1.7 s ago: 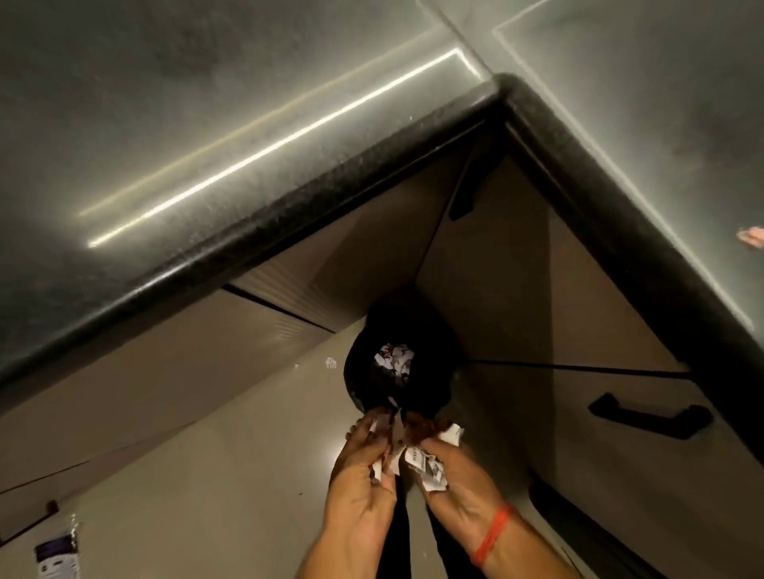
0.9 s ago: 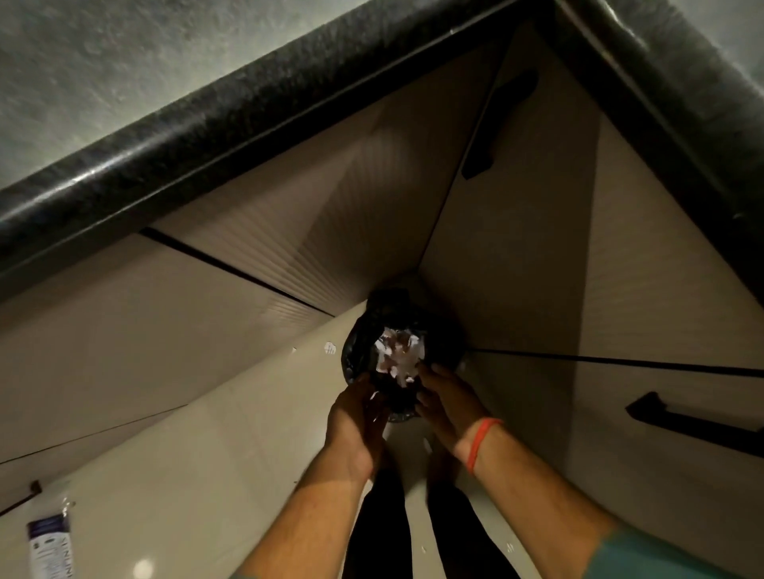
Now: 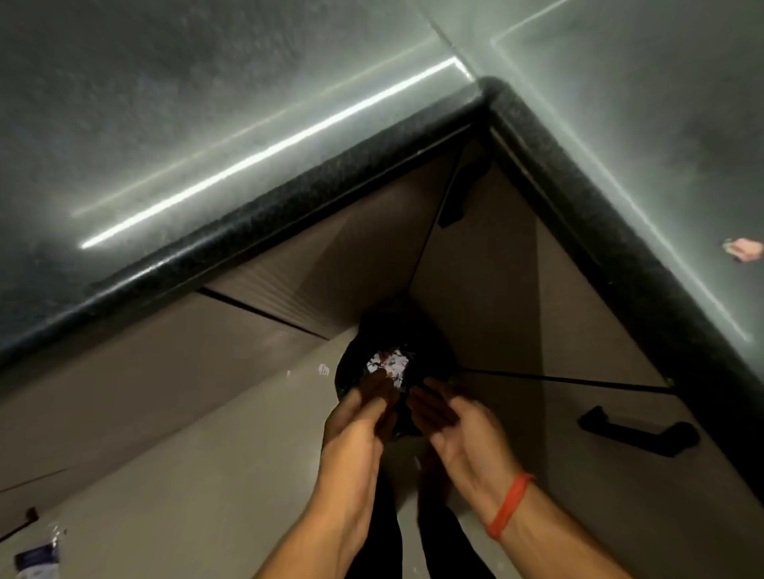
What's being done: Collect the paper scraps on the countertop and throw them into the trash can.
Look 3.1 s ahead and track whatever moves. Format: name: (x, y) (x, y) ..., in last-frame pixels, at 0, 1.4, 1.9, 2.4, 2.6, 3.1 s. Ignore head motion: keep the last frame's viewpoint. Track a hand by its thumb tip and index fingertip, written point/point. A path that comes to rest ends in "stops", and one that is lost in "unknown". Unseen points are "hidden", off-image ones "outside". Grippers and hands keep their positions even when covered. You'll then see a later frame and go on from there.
left hand: (380, 405)/(370, 384) outside outside outside outside outside
right hand: (440, 400)/(425, 386) outside outside outside outside outside

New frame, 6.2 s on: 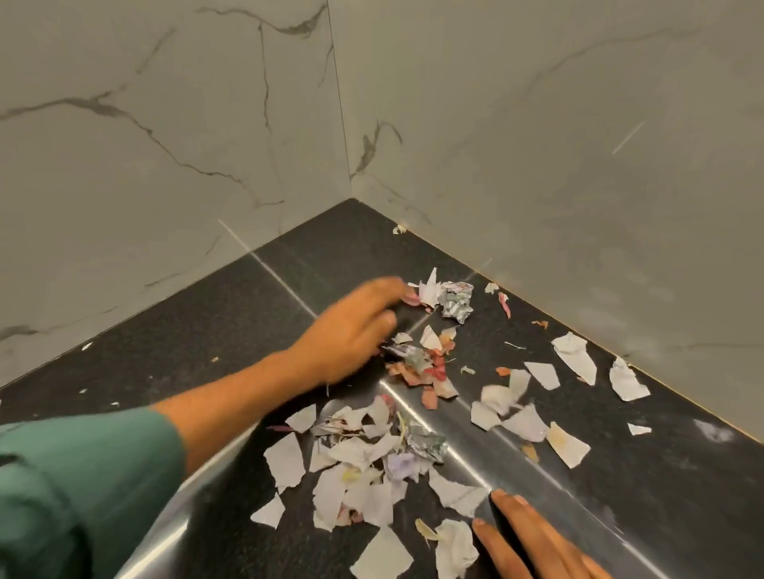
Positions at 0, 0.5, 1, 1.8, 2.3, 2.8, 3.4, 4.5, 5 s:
bunch of white and lilac paper scraps: (382, 442) (392, 442) (426, 436) (398, 424) (402, 419) (376, 486) outside (400, 557) (403, 577)
left hand: (392, 312)/(412, 286) (443, 278)/(437, 254) (530, 308)/(485, 272) (588, 403)/(583, 361) (636, 427)/(640, 374) (431, 417)/(452, 387) (430, 478)/(456, 428) (558, 347)/(554, 311) (636, 459)/(660, 423)

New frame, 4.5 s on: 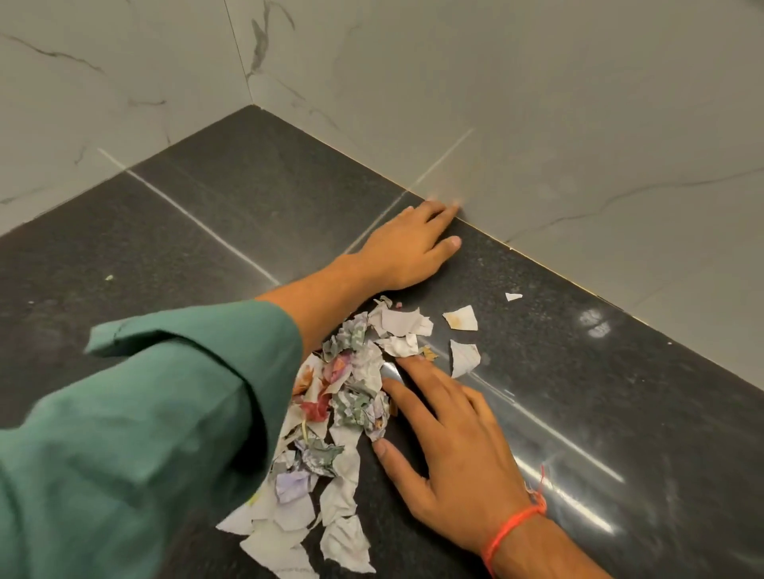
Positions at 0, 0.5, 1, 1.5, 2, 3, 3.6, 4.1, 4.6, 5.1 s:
bunch of white and lilac paper scraps: (328, 430) (329, 439) (302, 445) (307, 427) (330, 443) (395, 545) (401, 568) outside outside outside
left hand: (453, 236)/(453, 207) (505, 313)/(526, 286) (373, 329)/(431, 323) (241, 297)/(258, 275) (342, 340)/(358, 309) (371, 287)/(361, 254) (346, 324)/(360, 297) (493, 491)/(499, 426) (290, 480)/(288, 416) (435, 532)/(441, 467)
right hand: (379, 440)/(384, 377) (380, 438)/(385, 380) (380, 438)/(386, 380) (381, 442)/(385, 380) (384, 448)/(384, 383) (491, 409)/(492, 368) (495, 410)/(494, 363) (513, 405)/(493, 374) (507, 404)/(493, 374) (506, 408)/(489, 379)

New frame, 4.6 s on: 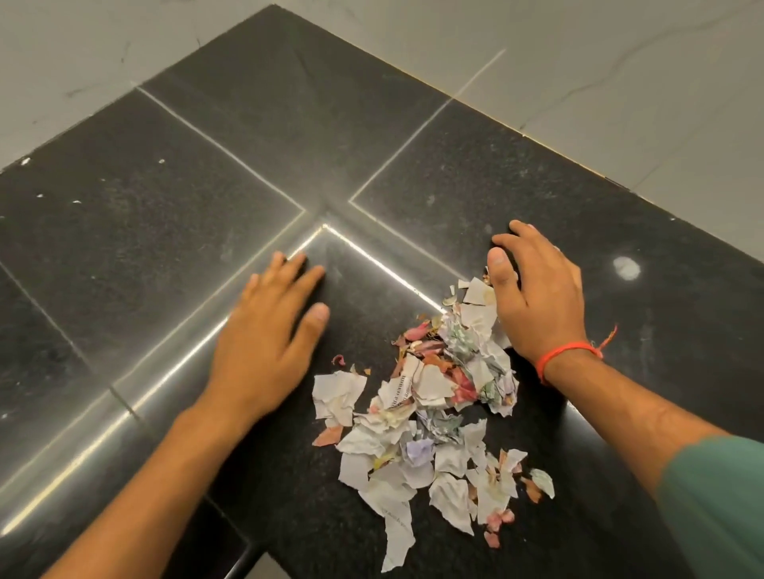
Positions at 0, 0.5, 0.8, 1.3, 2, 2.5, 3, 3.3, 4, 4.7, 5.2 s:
bunch of white and lilac paper scraps: (430, 412) (458, 427) (463, 432) (477, 459) (499, 463) (506, 436) (546, 368) (563, 369) (648, 558) outside outside
bunch of paper scraps and pink peels: hidden hidden hidden hidden hidden hidden (440, 387) (439, 391) (430, 409) stops
left hand: (317, 304)/(315, 267) (430, 329)/(438, 291) (439, 334)/(441, 296) (416, 425)/(394, 369) (441, 423)/(433, 369) (460, 430)/(424, 366) (498, 450)/(440, 362) (494, 446)/(432, 362) (456, 507)/(423, 444) outside outside
right hand: (500, 249)/(494, 240) (499, 252)/(490, 243) (494, 264)/(471, 259) (476, 373)/(459, 312) (454, 471)/(435, 360) (485, 390)/(455, 369) (517, 330)/(502, 311) (539, 326)/(525, 311) (572, 436)/(613, 479) outside outside

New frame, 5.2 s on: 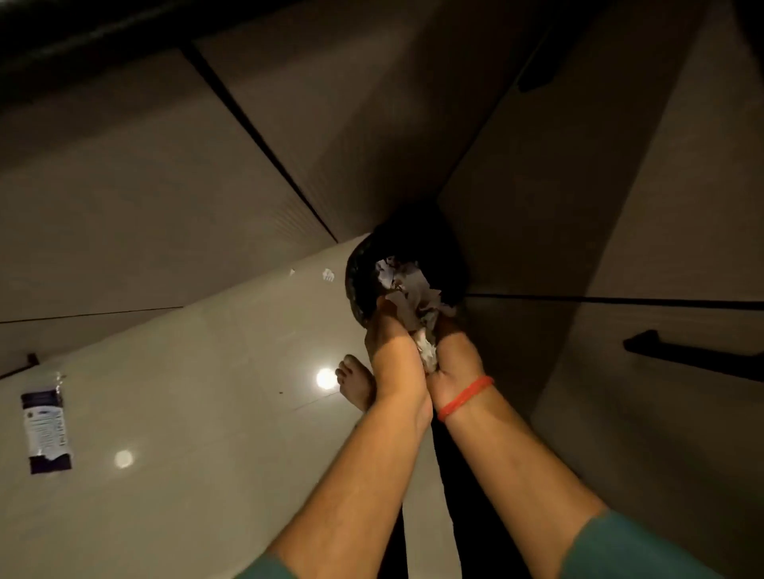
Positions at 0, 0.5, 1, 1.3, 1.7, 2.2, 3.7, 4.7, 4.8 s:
bunch of white and lilac paper scraps: (417, 313) (405, 291) (397, 275) (397, 275) hidden hidden hidden hidden hidden
left hand: (395, 297)/(408, 294) (368, 281)/(392, 279) (358, 286)/(379, 288) (371, 265)/(397, 272) (568, 99)/(569, 44) outside unknown
right hand: (431, 322)/(420, 314) (419, 277)/(407, 286) (449, 269)/(424, 278) (453, 262)/(415, 266) (559, 46)/(514, 35) unknown

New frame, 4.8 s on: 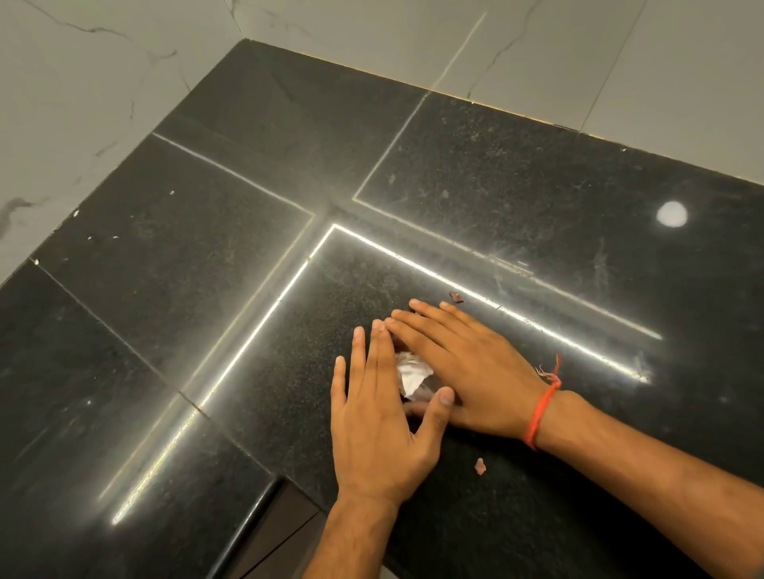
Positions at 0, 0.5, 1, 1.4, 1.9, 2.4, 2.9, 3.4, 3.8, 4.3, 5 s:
bunch of paper scraps and pink peels: (413, 375) (425, 345) (542, 317) (557, 318) (557, 314) (557, 312) (558, 313) (558, 311) (552, 314) (488, 406) (489, 418)
small clump of paper bits and peels: hidden hidden (456, 367) (470, 376) (469, 337) (476, 374) (509, 386) (509, 394) (501, 418) hidden hidden
left hand: (445, 385)/(384, 325) (448, 386)/(381, 321) (462, 393)/(387, 320) (510, 477)/(443, 346) (494, 330)/(461, 269) (446, 337)/(433, 290) (516, 370)/(521, 319) (521, 376)/(529, 325) (474, 406)/(449, 343) (535, 451)/(443, 339) (537, 468)/(460, 351)
right hand: (400, 400)/(390, 317) (431, 339)/(399, 321) (527, 304)/(511, 284) (548, 303)/(538, 286) (549, 297)/(538, 279) (549, 300)/(543, 282) (553, 298)/(543, 280) (552, 299)/(544, 279) (547, 301)/(538, 283) (483, 415)/(475, 351) (486, 437)/(473, 336)

